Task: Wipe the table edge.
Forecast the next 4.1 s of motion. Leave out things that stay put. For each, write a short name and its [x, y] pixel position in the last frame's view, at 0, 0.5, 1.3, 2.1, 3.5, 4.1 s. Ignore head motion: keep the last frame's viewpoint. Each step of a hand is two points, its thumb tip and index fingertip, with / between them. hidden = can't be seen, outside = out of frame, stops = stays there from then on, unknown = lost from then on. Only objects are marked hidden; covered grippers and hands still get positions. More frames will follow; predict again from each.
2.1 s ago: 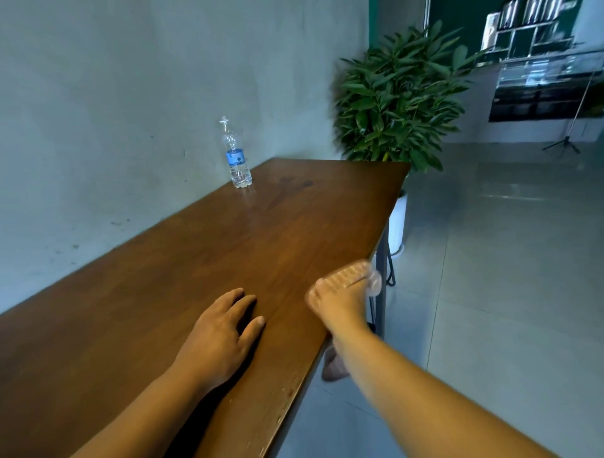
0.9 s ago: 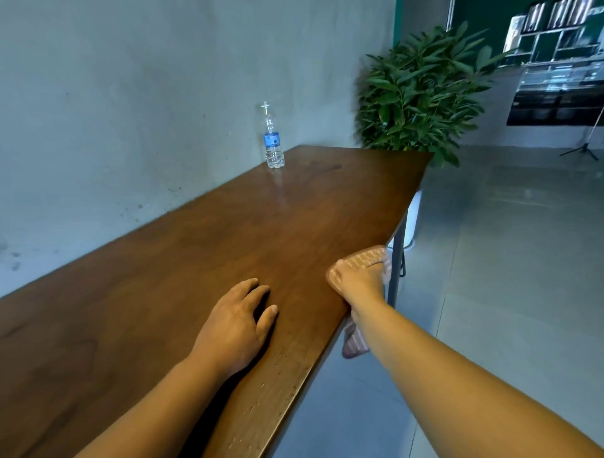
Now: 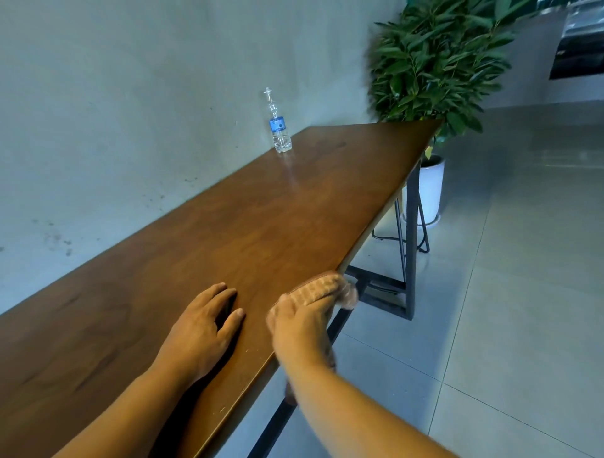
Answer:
brown striped cloth: [314, 305] [348, 263] [301, 326] [197, 453] [215, 439] outside
left hand: [243, 308]/[236, 282] [191, 350]/[192, 312] [126, 416]/[151, 357] [125, 419]/[138, 372] outside outside
right hand: [291, 296]/[330, 282] [327, 247]/[353, 250] [264, 310]/[314, 306] [165, 433]/[248, 419] [169, 422]/[233, 409] outside

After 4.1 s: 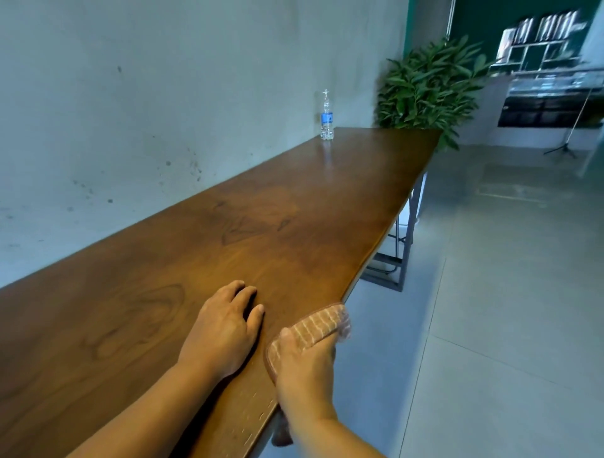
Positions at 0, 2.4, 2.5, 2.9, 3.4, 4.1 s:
brown striped cloth: [308, 342] hidden [306, 365] [277, 429] outside outside
left hand: [263, 302]/[256, 281] outside/[104, 444] outside outside outside outside

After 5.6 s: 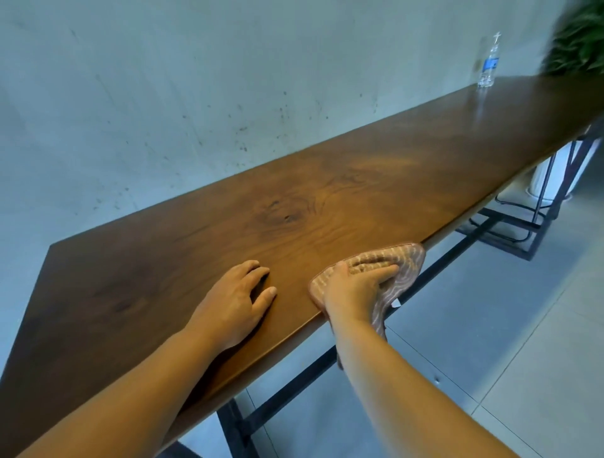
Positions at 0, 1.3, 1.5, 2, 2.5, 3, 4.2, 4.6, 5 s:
brown striped cloth: [375, 279] [332, 301] [330, 304] [253, 365] [287, 337] [172, 419] outside outside outside
left hand: [276, 286]/[270, 262] [155, 344]/[171, 306] [155, 342]/[169, 308] [140, 352]/[149, 318] [105, 379]/[126, 335] [75, 381]/[106, 338] [14, 370]/[41, 352] outside/[4, 349] outside
right hand: [346, 265]/[405, 267] [317, 294]/[364, 296] [318, 293]/[362, 297] [223, 347]/[294, 351] [272, 327]/[318, 327] [152, 400]/[219, 406] outside outside outside

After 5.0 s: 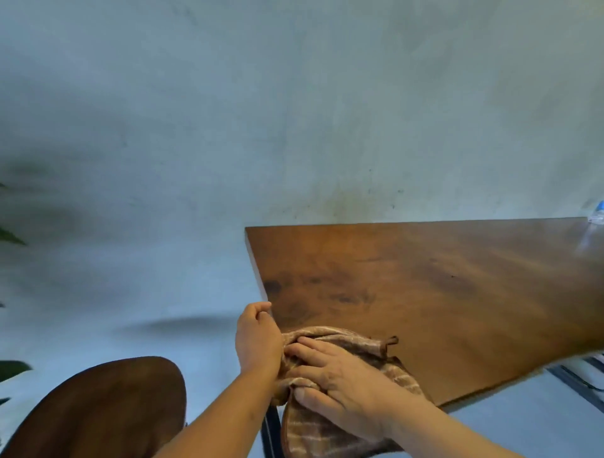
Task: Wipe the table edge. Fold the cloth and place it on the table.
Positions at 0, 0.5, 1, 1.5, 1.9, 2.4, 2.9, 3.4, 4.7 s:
brown striped cloth: [340, 380] [325, 322] [305, 291] [291, 281] [285, 272] [273, 256] [287, 259] [277, 255] [317, 252]
left hand: [257, 310]/[271, 303] [275, 321]/[263, 307] [286, 310]/[272, 300] [275, 312]/[270, 312] [275, 317]/[266, 317] [276, 304]/[264, 310] [269, 287]/[258, 283] [268, 278]/[255, 274] [295, 231]/[279, 230]
right hand: [293, 383]/[274, 368] [289, 327]/[266, 322] [267, 300]/[274, 309] [266, 286]/[263, 296] [257, 278]/[260, 288] [249, 262]/[244, 266] [269, 271]/[255, 281] [258, 275]/[254, 277] [316, 223]/[310, 222]

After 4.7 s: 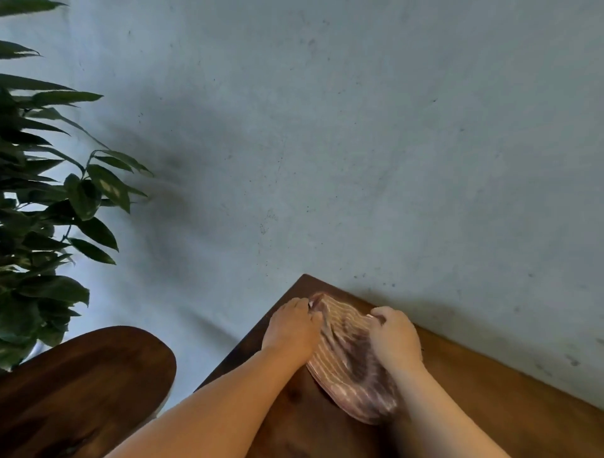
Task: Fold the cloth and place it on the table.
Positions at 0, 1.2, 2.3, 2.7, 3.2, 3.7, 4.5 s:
brown striped cloth: [349, 357] [435, 346] hidden hidden hidden hidden hidden
left hand: [320, 309]/[310, 297] [422, 253]/[405, 266] unknown
right hand: [374, 316]/[373, 309] [501, 282]/[492, 301] unknown

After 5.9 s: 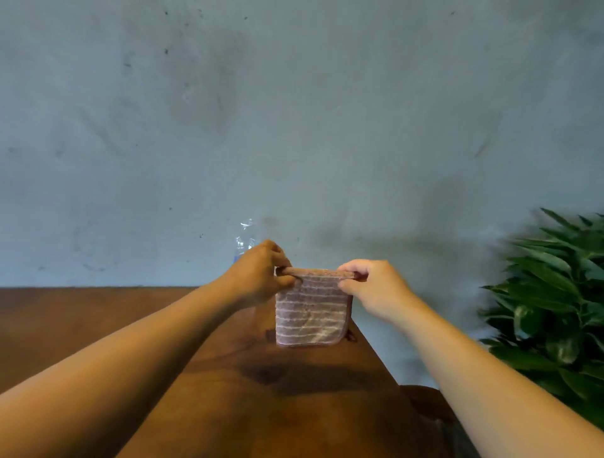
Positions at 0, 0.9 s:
brown striped cloth: [313, 307] [275, 323]
left hand: [299, 280]/[290, 281] [270, 316]/[267, 306]
right hand: [338, 285]/[333, 279] [284, 314]/[279, 302]

